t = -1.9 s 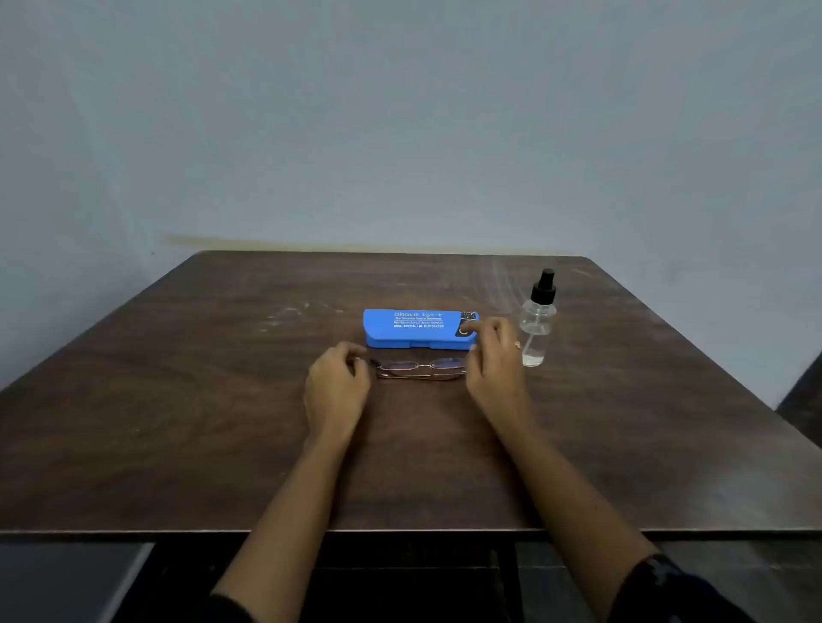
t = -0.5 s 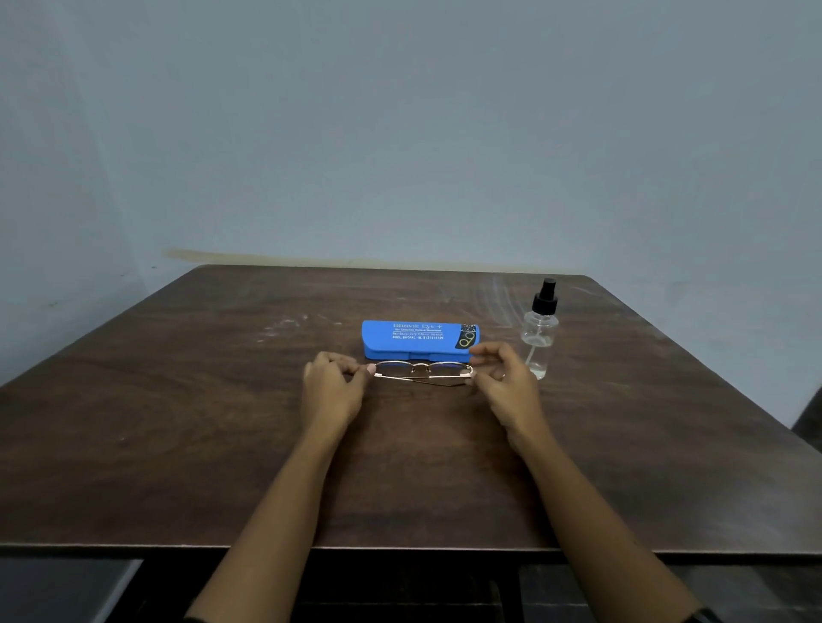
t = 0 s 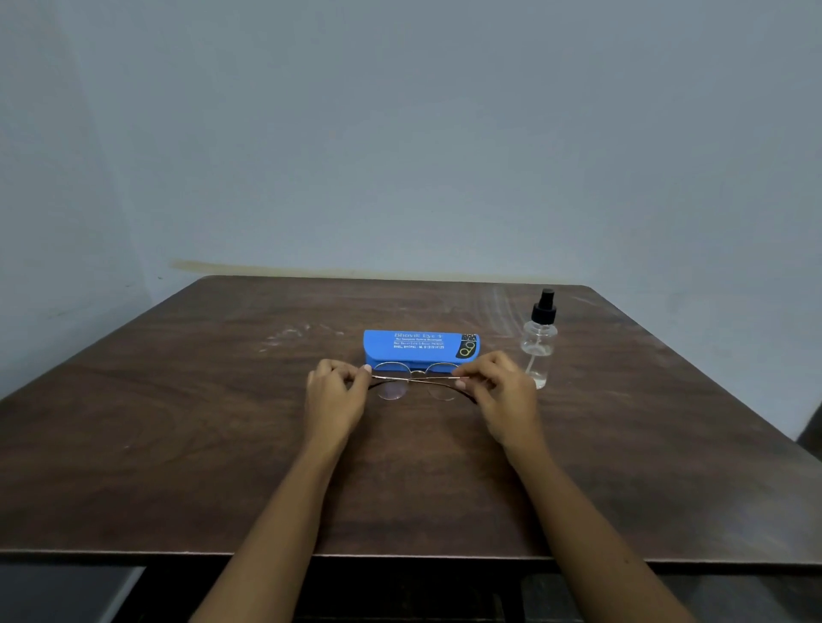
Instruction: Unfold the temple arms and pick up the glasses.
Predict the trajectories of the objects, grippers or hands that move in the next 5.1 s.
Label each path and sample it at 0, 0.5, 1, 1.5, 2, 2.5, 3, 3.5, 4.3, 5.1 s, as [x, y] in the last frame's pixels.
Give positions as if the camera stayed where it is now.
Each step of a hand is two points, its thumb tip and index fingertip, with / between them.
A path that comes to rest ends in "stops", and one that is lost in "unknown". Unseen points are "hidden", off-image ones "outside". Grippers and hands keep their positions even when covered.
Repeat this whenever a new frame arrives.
left hand: [364, 364]/[364, 385] [380, 370]/[390, 369] [378, 375]/[386, 369] [374, 369]/[381, 366] [367, 371]/[376, 368] [366, 373]/[373, 371] [372, 374]/[372, 365] [372, 371]/[373, 372] stops
right hand: [461, 379]/[458, 372] [476, 383]/[469, 373] [469, 387]/[464, 379] [470, 387]/[466, 379] [466, 378]/[464, 374] [485, 370]/[478, 372] [481, 370]/[477, 366] [482, 370]/[477, 362] [523, 339]/[575, 317] [532, 356]/[579, 304]

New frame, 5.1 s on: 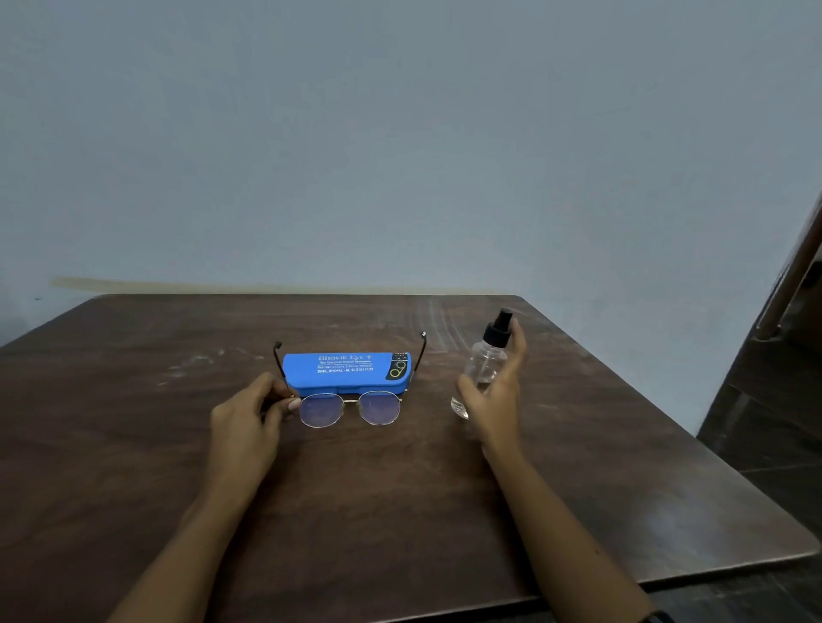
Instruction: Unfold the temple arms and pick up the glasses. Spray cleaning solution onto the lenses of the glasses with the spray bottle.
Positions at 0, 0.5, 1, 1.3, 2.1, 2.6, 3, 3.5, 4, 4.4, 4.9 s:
metal-framed glasses: [351, 405] [344, 396] [320, 379] [325, 373] [323, 375] [316, 368] [316, 370] [318, 371] [316, 369] [304, 342] [289, 334]
clear spray bottle with black nozzle: [484, 365] [448, 408] [339, 419] [350, 424] [345, 426] [385, 413] [387, 413] [384, 410] [390, 410] [375, 413] [336, 416]
left hand: [290, 400]/[286, 406] [281, 393]/[280, 399] [260, 387]/[262, 394] [261, 380]/[265, 387] [262, 380]/[266, 388] [247, 379]/[256, 380] [248, 380]/[254, 381] [248, 382]/[255, 381] [248, 378]/[255, 378] [247, 367]/[248, 362] [251, 380]/[252, 373]
right hand: [463, 375]/[506, 320] [427, 387]/[477, 318] [308, 391]/[325, 326] [324, 389]/[335, 330] [321, 406]/[309, 362] [362, 390]/[366, 333] [363, 391]/[364, 346] [361, 394]/[358, 347] [369, 394]/[370, 337] [353, 391]/[356, 337] [306, 397]/[308, 335]

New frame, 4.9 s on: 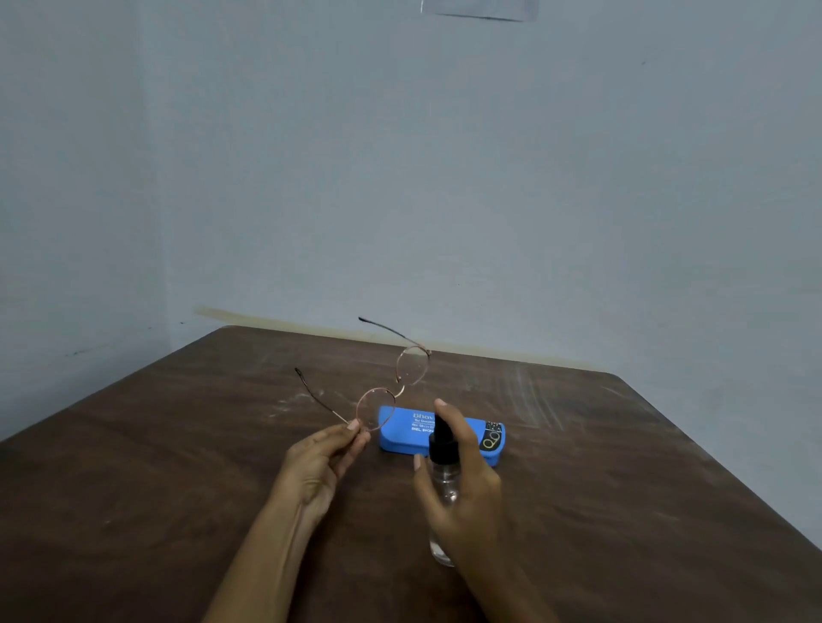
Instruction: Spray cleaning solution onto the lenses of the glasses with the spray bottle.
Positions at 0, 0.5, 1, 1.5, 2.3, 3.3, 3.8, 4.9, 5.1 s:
metal-framed glasses: [396, 390] [401, 397] [405, 400] [406, 402] [409, 406] [411, 406] [415, 413] stops
clear spray bottle with black nozzle: [446, 488] [434, 483] [441, 484] [438, 486] [436, 487] [436, 489] [472, 472] [475, 477] [478, 475]
left hand: [356, 430]/[359, 424] [358, 436]/[364, 430] [359, 439]/[368, 433] [358, 440]/[368, 434] [360, 442]/[370, 437] [359, 444]/[370, 438] [361, 444]/[372, 442] stops
right hand: [414, 460]/[427, 400] [402, 463]/[398, 410] [412, 464]/[407, 401] [407, 461]/[405, 407] [409, 466]/[405, 405] [408, 471]/[407, 417] [449, 444]/[459, 386] [451, 451]/[457, 405] [455, 448]/[462, 390]

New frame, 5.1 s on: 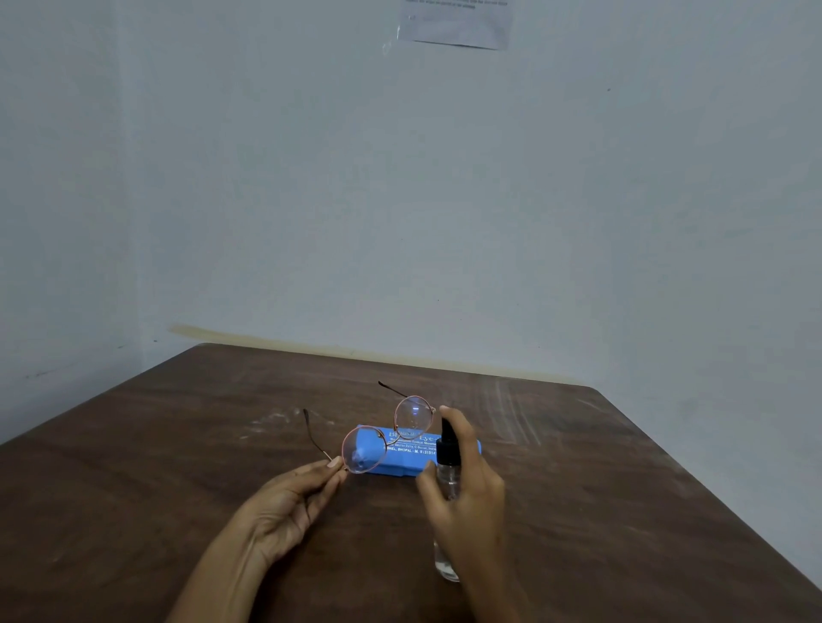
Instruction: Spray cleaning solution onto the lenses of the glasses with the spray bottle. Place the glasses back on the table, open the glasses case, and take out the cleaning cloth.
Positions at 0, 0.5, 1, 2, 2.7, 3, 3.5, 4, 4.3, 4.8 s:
metal-framed glasses: [390, 435] [390, 438] [392, 439] [421, 458] [431, 472] [426, 470] [425, 478] [424, 480] [421, 476] [417, 474]
clear spray bottle with black nozzle: [448, 496] [449, 499] [456, 490] [558, 457] [566, 463] stops
left hand: [335, 471]/[347, 465] [334, 472]/[345, 470] [337, 472]/[346, 471] [367, 466]/[374, 460] [377, 469]/[383, 467] [370, 464]/[379, 462] [369, 470]/[377, 468] [367, 472]/[374, 466] [366, 475]/[370, 466] [357, 487]/[366, 469]
right hand: [426, 469]/[431, 409] [423, 471]/[430, 424] [430, 458]/[451, 404] [537, 441]/[567, 385] [538, 451]/[590, 401] [552, 439]/[564, 407] [484, 466]/[480, 449] [480, 474]/[475, 467] [484, 484]/[471, 473] [471, 497]/[467, 481]

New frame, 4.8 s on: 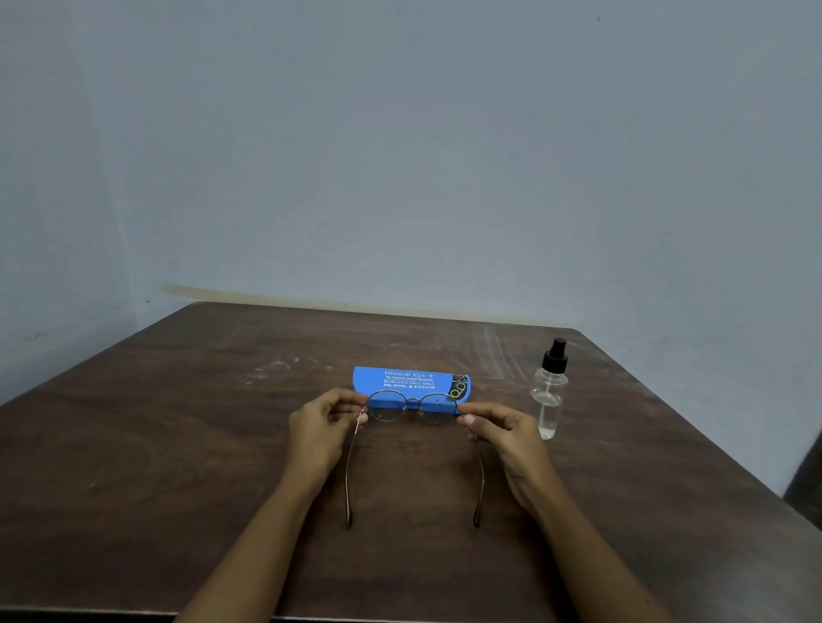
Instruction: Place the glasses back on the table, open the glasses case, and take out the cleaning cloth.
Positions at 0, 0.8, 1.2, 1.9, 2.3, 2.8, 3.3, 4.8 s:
blue glasses case: [412, 388] [412, 388] [411, 390] [408, 372] [406, 365] [405, 364] [406, 370] [413, 371]
left hand: [358, 417]/[366, 402] [336, 409]/[341, 390] [358, 404]/[350, 363] [375, 384]/[361, 341] [381, 368]/[360, 337] [381, 365]/[361, 340] [380, 382]/[361, 341] [374, 398]/[362, 347]
right hand: [462, 421]/[457, 406] [472, 414]/[467, 412] [465, 413]/[461, 373] [428, 389]/[431, 356] [417, 374]/[413, 351] [419, 380]/[417, 360] [421, 366]/[420, 347] [461, 346]/[462, 335]

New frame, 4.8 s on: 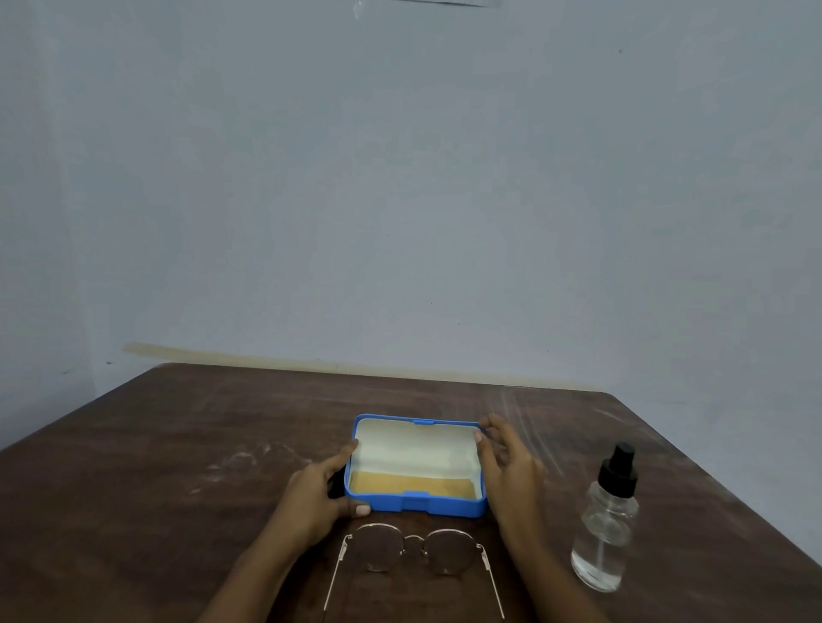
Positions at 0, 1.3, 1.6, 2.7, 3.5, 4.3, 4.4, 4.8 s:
blue glasses case: [416, 473] [415, 476] [415, 479] [413, 504] stops
yellow cleaning cloth: [414, 486] [407, 483] [410, 481] [426, 465] [389, 471] [406, 469] [409, 472] [411, 485]
left hand: [364, 509]/[351, 434] [367, 506]/[353, 434] [368, 507]/[354, 435] [403, 457]/[406, 415] [383, 429]/[394, 420] [386, 432]/[404, 421] [391, 429]/[404, 420] [396, 436]/[401, 418]
right hand: [480, 434]/[480, 418] [465, 466]/[463, 471] [457, 456]/[458, 461] [465, 419]/[464, 418] [415, 450]/[418, 441] [423, 448]/[429, 412] [424, 448]/[429, 412] [433, 449]/[416, 452]

